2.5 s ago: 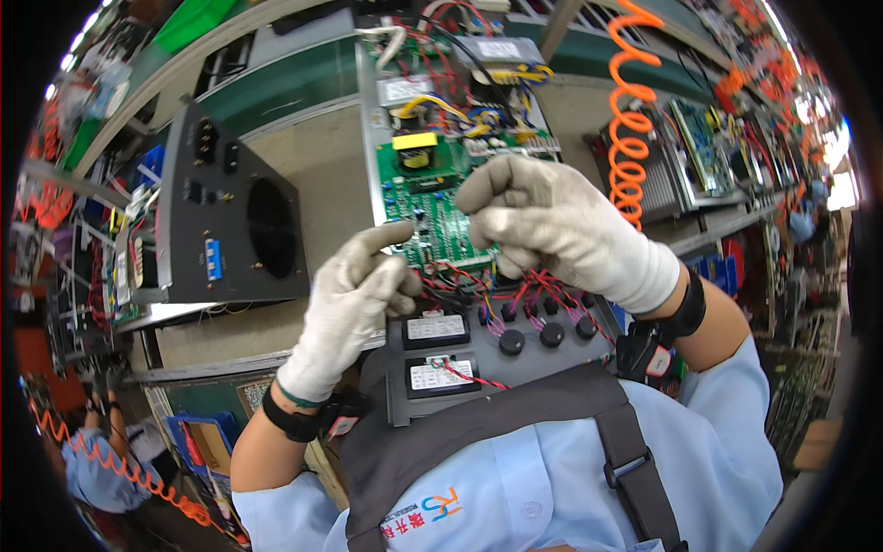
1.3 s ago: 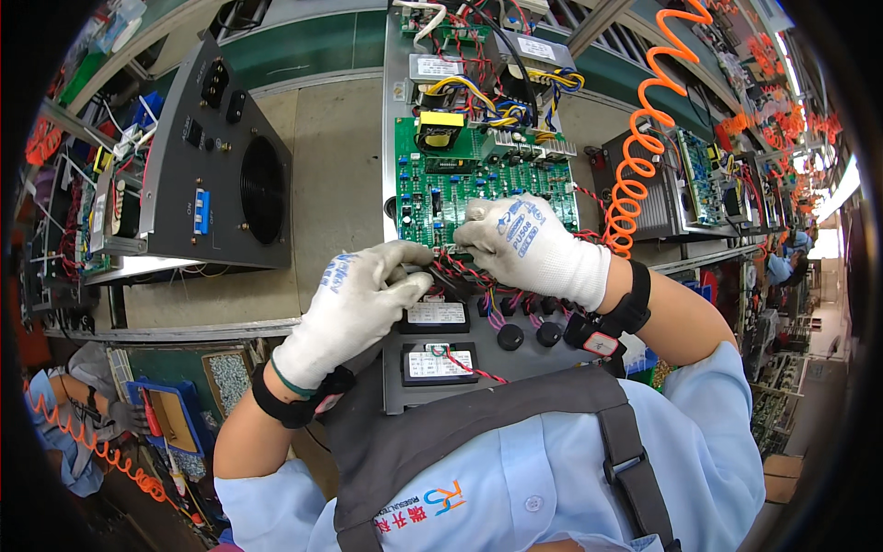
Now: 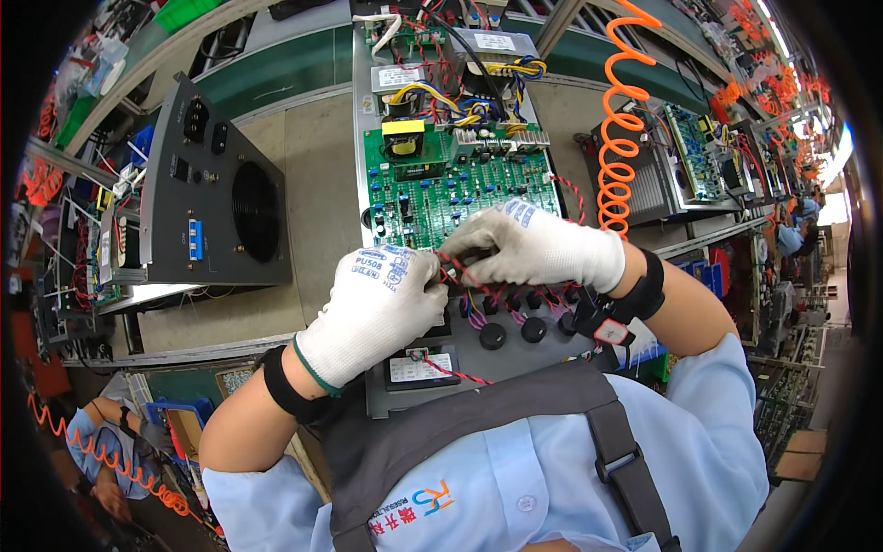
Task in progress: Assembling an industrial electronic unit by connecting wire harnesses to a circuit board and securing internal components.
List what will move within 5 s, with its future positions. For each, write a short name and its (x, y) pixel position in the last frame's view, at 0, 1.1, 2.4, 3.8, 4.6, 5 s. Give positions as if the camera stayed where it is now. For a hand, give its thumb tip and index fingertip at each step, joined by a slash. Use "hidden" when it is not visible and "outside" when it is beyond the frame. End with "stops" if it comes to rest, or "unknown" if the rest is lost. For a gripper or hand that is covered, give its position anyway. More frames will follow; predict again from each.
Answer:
red-black twisted meter wire: (455, 373) (455, 373) (455, 373) (414, 325) (439, 310) (439, 302)
red-black wire with white connector: (453, 265) (441, 258) (449, 260) (440, 256) (423, 261) (423, 261)
left hand: (434, 283)/(422, 287) (424, 284)/(426, 272) (412, 279)/(407, 271) (415, 295)/(392, 318) (446, 279)/(446, 312) (438, 279)/(440, 298)
right hand: (470, 282)/(446, 264) (465, 252)/(451, 242) (468, 256)/(463, 247) (455, 271)/(432, 260) (459, 257)/(433, 232) (463, 258)/(447, 247)

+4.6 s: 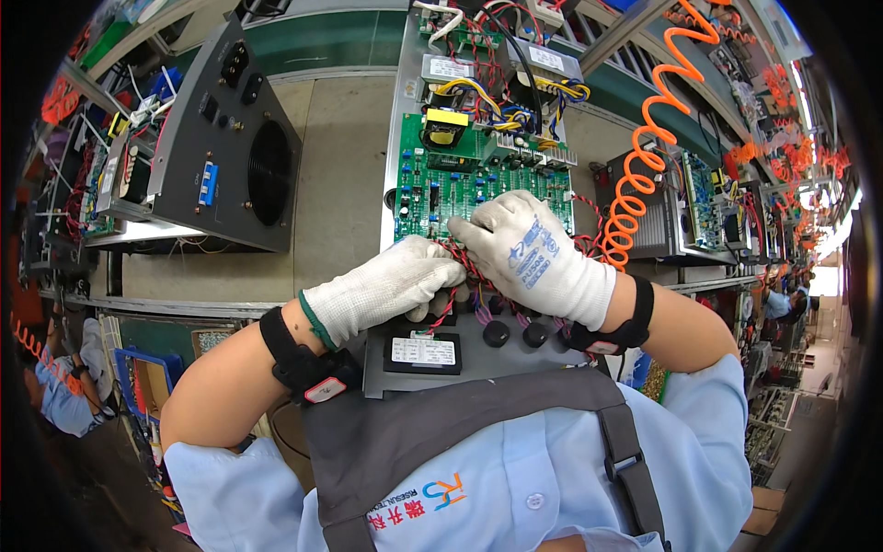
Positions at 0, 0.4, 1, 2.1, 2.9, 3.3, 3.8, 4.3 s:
gray front panel with meters and knobs: (479, 348) (479, 348) (494, 338) (492, 342) (497, 341) (491, 341) stops
red-black twisted meter wire: (450, 301) (451, 293) (468, 285) (461, 293) (450, 282) stops
long red-black twisted jumper wire: hidden hidden hidden hidden (583, 384) (575, 384) (536, 217) (481, 204)
left hand: (462, 272)/(454, 305) (454, 270)/(448, 291) (387, 356)/(410, 301) (373, 359)/(406, 303) (343, 337)/(384, 288) (344, 337)/(389, 291) (356, 293)/(406, 226) (468, 198)/(463, 188)
right hand: (474, 254)/(454, 225) (477, 256)/(464, 242) (482, 248)/(475, 242) (480, 254)/(475, 248) (598, 353)/(588, 327) (569, 382)/(558, 347) (515, 210)/(515, 178) (486, 208)/(475, 185)

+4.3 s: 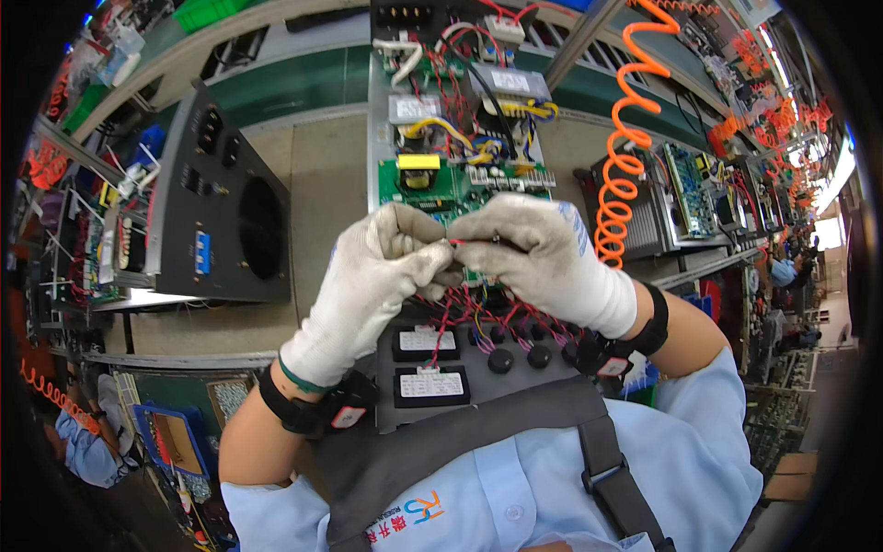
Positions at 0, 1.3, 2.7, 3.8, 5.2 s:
gray front panel with meters and knobs: (486, 373) (486, 373) (497, 367) (491, 379) (506, 368)
long red-black twisted jumper wire: (458, 248) (563, 266) (533, 234) stops
left hand: (445, 245)/(440, 234) (345, 334)/(340, 296) (378, 370)/(392, 347) (379, 366)/(383, 348) (415, 385)/(409, 357)
right hand: (462, 254)/(450, 231) (483, 303)/(480, 298) (624, 196)/(567, 224) (569, 319)/(553, 287) (364, 332)/(406, 309)

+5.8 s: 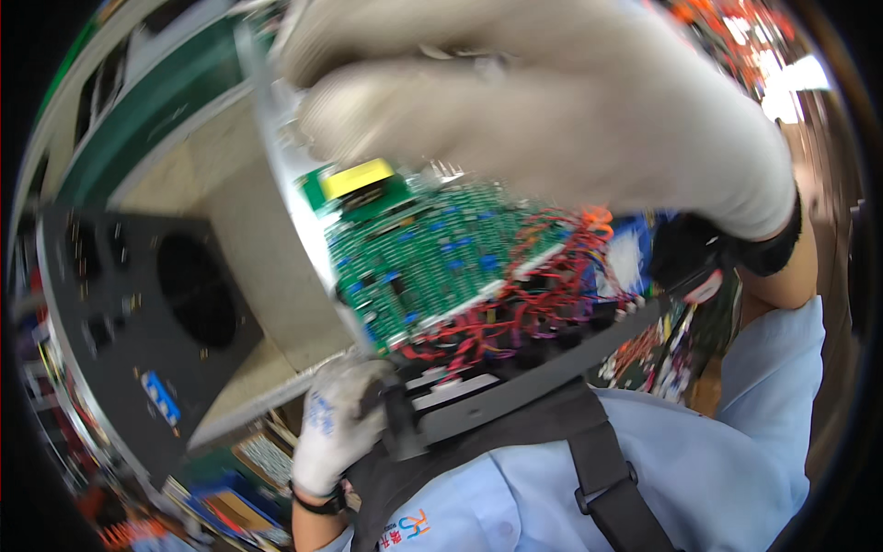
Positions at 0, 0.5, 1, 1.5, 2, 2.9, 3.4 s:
gray front panel with meters and knobs: (517, 375) (571, 353) (571, 304) (530, 340) (533, 364) (501, 335) (501, 335)
left hand: (382, 404)/(385, 377) (604, 216)/(594, 205) (560, 231)/(530, 232) (266, 246)/(256, 91) (412, 399)/(393, 365) (292, 451)/(282, 448) (256, 462)/(254, 463)
right hand: (377, 113)/(377, 77) (561, 343)/(554, 305) (552, 313)/(550, 280) (548, 306)/(539, 245) (587, 304)/(579, 260) (581, 296)/(580, 257) (524, 295)/(522, 295)

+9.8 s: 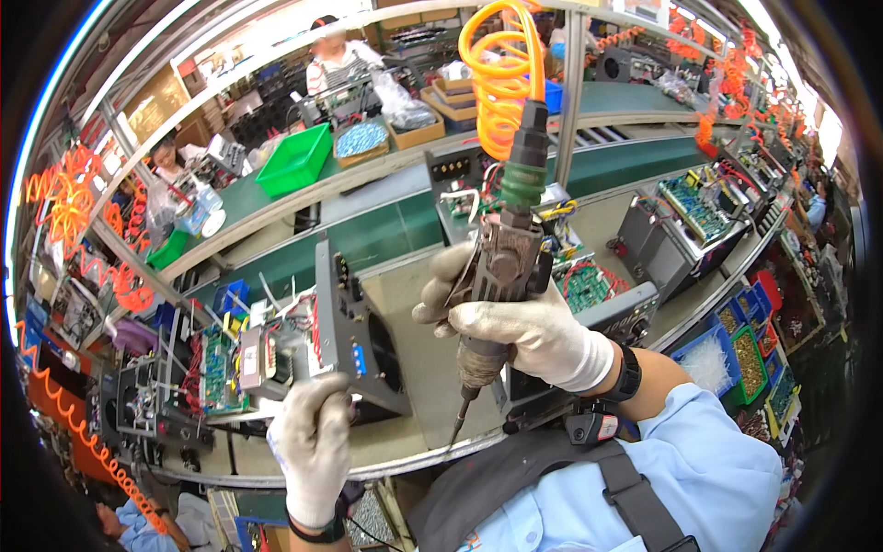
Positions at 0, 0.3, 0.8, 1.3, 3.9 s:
pneumatic screwdriver with orange coiled hose: (504, 276) (477, 309) (473, 302) (468, 304) (696, 253)
left hand: (336, 399)/(340, 385) (458, 355)/(443, 343) (466, 345)/(448, 329) (461, 345)/(443, 334) (360, 513)/(359, 513)
right hand: (460, 314)/(444, 266) (436, 370)/(424, 315) (439, 367)/(422, 318) (433, 370)/(418, 323) (718, 194)/(684, 170)

